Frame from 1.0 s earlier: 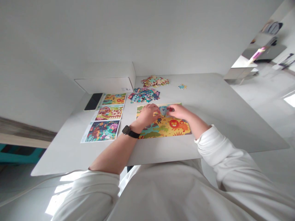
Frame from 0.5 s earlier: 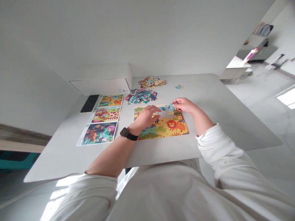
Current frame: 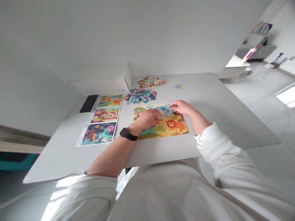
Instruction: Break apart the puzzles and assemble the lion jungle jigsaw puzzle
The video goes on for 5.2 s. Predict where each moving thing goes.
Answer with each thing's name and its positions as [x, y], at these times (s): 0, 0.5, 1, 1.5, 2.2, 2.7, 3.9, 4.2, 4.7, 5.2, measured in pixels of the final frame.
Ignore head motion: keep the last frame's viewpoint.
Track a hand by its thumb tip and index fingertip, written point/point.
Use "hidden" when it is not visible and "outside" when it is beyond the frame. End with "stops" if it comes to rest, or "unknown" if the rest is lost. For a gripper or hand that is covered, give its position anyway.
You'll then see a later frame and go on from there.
light blue and yellow puzzle piece: [178, 87] [178, 87] [178, 87] [178, 87] [178, 87] [178, 87] [176, 87] [176, 87] [172, 85] [163, 108]
left hand: [160, 119]/[163, 118] [160, 121]/[163, 119] [161, 122]/[163, 120] [161, 122]/[163, 120] [166, 126]/[169, 117] [165, 126]/[168, 118] [153, 111]/[156, 110] [154, 112]/[157, 110] [153, 109]/[155, 106] [154, 110]/[156, 105]
right hand: [169, 109]/[168, 109] [169, 109]/[167, 108] [169, 113]/[166, 109] [171, 111]/[169, 108] [173, 111]/[171, 111] [173, 115]/[171, 112] unknown

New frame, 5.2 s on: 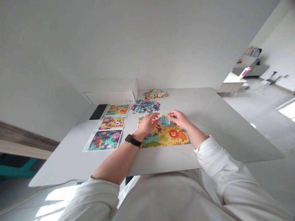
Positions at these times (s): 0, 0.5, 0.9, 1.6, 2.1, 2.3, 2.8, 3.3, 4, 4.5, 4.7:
left hand: [158, 120]/[159, 115] [162, 120]/[160, 117] [160, 117]/[158, 116] [162, 119]/[159, 118] [156, 119]/[158, 117] [155, 119]/[156, 117] [157, 125]/[158, 122] [157, 130]/[161, 124] [158, 131]/[161, 126] stops
right hand: [168, 119]/[168, 116] [165, 117]/[167, 115] [164, 120]/[167, 120] [165, 119]/[167, 119] [166, 121]/[166, 119] [166, 121]/[166, 120] [166, 122]/[165, 119] [166, 123]/[165, 120] [167, 125]/[165, 122] [169, 126]/[166, 124] [169, 127]/[166, 125]

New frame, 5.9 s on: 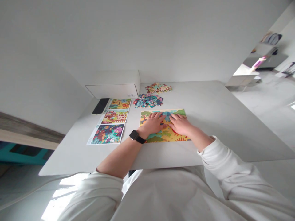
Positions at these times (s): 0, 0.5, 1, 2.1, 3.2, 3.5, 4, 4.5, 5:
lion jungle jigsaw puzzle: [165, 125] [164, 125] [163, 124] [190, 115] [197, 92] [195, 89] [195, 89] stops
left hand: [166, 125]/[166, 116] [163, 119]/[163, 112] [158, 131]/[159, 121] [178, 129]/[182, 123] [188, 101]/[189, 101] [187, 99]/[188, 99] [187, 97]/[189, 97] [231, 121]/[219, 119] [236, 188]/[215, 173]
right hand: [169, 124]/[169, 117] [168, 120]/[168, 113] [169, 128]/[170, 117] [206, 128]/[205, 121] [210, 100]/[207, 97] [208, 98]/[205, 95] [208, 97]/[205, 95] [203, 89]/[200, 86] unknown

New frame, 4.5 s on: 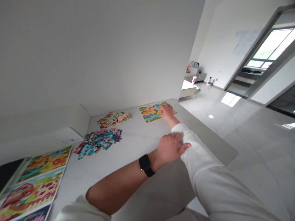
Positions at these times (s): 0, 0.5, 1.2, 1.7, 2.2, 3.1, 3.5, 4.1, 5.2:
pile of dark teal and purple puzzle pieces: [99, 142] [99, 142] [106, 140] [108, 140] [110, 139] [119, 139] [118, 140] [118, 139] [119, 135]
left hand: [189, 146]/[180, 144] outside [96, 141]/[93, 137] [102, 142]/[99, 135] [106, 143]/[105, 136] [119, 138]/[115, 131] [120, 151]/[116, 133] [117, 149]/[114, 134] [113, 146]/[114, 134]

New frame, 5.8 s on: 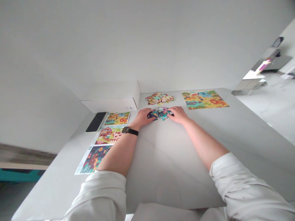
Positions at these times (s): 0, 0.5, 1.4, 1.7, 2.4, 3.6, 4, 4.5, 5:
dark patterned puzzle piece: hidden hidden hidden hidden [160, 124] [166, 128] stops
dark blue puzzle piece: hidden hidden hidden hidden hidden hidden hidden [173, 117] [166, 121]
left hand: [155, 118]/[154, 111] [154, 111]/[152, 113] [161, 117]/[160, 122] [158, 116]/[157, 122] [161, 123]/[161, 128] [164, 130]/[166, 128] [164, 130]/[165, 125] [160, 122]/[160, 119] [162, 121]/[158, 117]
right hand: [168, 115]/[166, 110] [168, 113]/[166, 111] [172, 117]/[173, 120] [170, 119]/[172, 122] [168, 121]/[170, 125] [174, 118]/[173, 116] [180, 117]/[182, 113] [173, 120]/[174, 114] [168, 124]/[166, 117]

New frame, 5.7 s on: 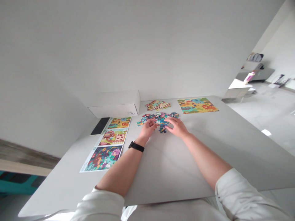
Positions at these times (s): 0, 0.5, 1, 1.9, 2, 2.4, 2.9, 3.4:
dark blue puzzle piece: [164, 124] [167, 127] [167, 129] stops
left hand: [159, 124]/[156, 122] [161, 133]/[163, 131] [159, 132]/[161, 130] [160, 133]/[163, 130] [160, 133]/[163, 131] [160, 133]/[163, 131] [160, 133]/[163, 131] [157, 124]/[154, 130]
right hand: [166, 126]/[163, 122] [170, 129]/[167, 127] [169, 132]/[166, 130] [168, 132]/[165, 131] [168, 132]/[165, 131] [168, 131]/[165, 131] [168, 131]/[166, 131] [178, 119]/[175, 117]

